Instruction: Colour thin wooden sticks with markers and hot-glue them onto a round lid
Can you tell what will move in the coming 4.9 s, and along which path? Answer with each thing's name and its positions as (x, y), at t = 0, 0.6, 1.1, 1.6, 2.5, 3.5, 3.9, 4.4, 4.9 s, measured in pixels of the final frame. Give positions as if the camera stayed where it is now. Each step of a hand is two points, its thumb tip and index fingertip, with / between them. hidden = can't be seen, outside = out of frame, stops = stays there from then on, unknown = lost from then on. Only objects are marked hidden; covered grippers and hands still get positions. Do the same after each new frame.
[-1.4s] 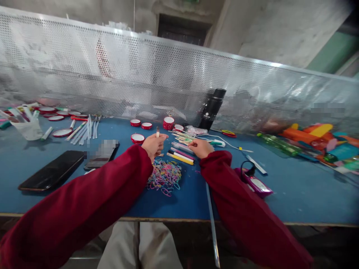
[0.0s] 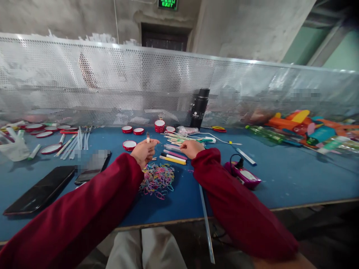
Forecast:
thin wooden stick: (148, 140) (147, 139) (148, 139) (148, 138) (145, 138) (113, 125) (154, 139) (145, 137) (149, 138)
yellow marker: (174, 160) (174, 160) (174, 160) (174, 160) (168, 147) (161, 145) (170, 145) (172, 151) (169, 136)
left hand: (158, 142)/(158, 142) (158, 142)/(157, 142) (158, 141)/(158, 142) (158, 141)/(157, 142) (158, 139)/(156, 139) (128, 123)/(129, 128) (163, 141)/(164, 143) (150, 141)/(152, 140) (154, 137)/(159, 141)

